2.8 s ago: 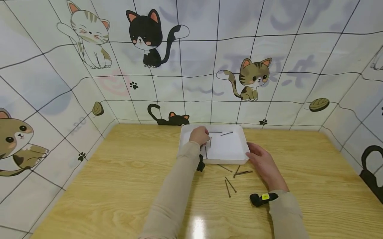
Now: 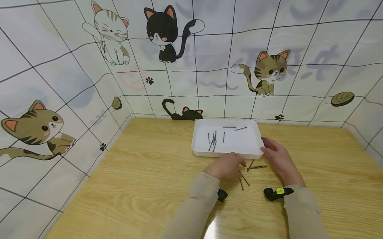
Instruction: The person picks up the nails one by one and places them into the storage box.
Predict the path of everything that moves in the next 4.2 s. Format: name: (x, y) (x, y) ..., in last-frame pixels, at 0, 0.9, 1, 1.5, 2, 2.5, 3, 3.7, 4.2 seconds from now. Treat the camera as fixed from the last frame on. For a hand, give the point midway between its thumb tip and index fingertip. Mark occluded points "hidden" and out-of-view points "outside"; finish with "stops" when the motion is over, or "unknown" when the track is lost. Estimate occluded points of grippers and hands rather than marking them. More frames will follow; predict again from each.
dark metal nail: (245, 179) (244, 182) (244, 183) (245, 180) (247, 165) (238, 143) (228, 141) (223, 146) (221, 149)
dark metal nail: (242, 183) (242, 183) (244, 185) (246, 184) (246, 175) stops
left hand: (245, 172) (243, 180) (244, 180) (243, 180) (248, 166) (243, 142) (233, 137) (226, 142) (224, 143)

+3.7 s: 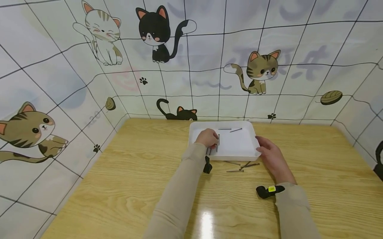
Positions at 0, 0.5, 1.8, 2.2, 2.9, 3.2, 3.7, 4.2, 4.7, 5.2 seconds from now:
dark metal nail: (217, 145) (215, 148) hidden (207, 142) stops
left hand: (220, 141) (218, 142) (236, 146) (243, 155) (239, 160) (240, 160) (240, 168) (239, 168) (233, 169) (232, 171)

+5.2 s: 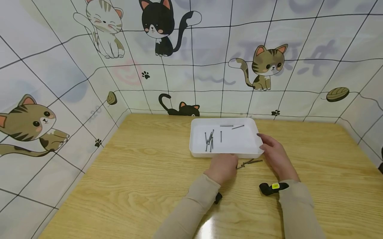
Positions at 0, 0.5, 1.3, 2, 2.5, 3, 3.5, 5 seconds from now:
dark metal nail: hidden hidden (229, 164) (236, 146) (239, 140) (238, 142) (238, 145) (241, 145)
left hand: (235, 168) (237, 167) (240, 157) (243, 140) (243, 133) (240, 137) (239, 139) (247, 136)

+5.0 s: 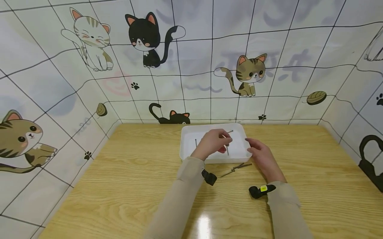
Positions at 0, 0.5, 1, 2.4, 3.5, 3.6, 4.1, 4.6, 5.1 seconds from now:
dark metal nail: (238, 167) (238, 167) (238, 167) (238, 167) hidden hidden hidden (232, 172) (235, 173)
left hand: (234, 140) (231, 147) (235, 157) (231, 174) (232, 175) (232, 175) (232, 177) stops

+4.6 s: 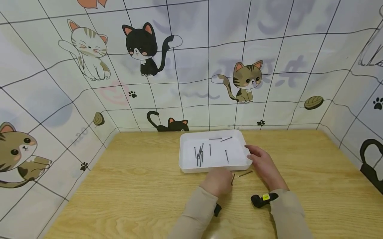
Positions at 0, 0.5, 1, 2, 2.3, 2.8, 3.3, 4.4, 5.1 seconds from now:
dark metal nail: hidden hidden (232, 178) (224, 159) (220, 152) (222, 146) (221, 153) (218, 157) (218, 155)
left hand: (228, 187) (231, 186) (234, 183) (230, 151) (225, 145) (226, 139) (224, 147) (221, 151) (225, 143)

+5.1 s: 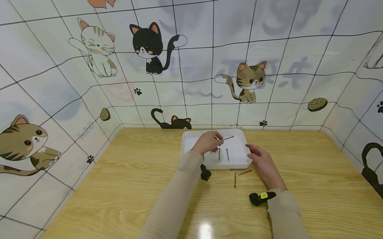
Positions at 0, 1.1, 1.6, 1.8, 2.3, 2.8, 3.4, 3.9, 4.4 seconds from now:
left hand: (226, 142) (230, 148) (233, 150) (235, 153) (240, 167) (238, 176) (237, 180) (235, 176) (234, 175)

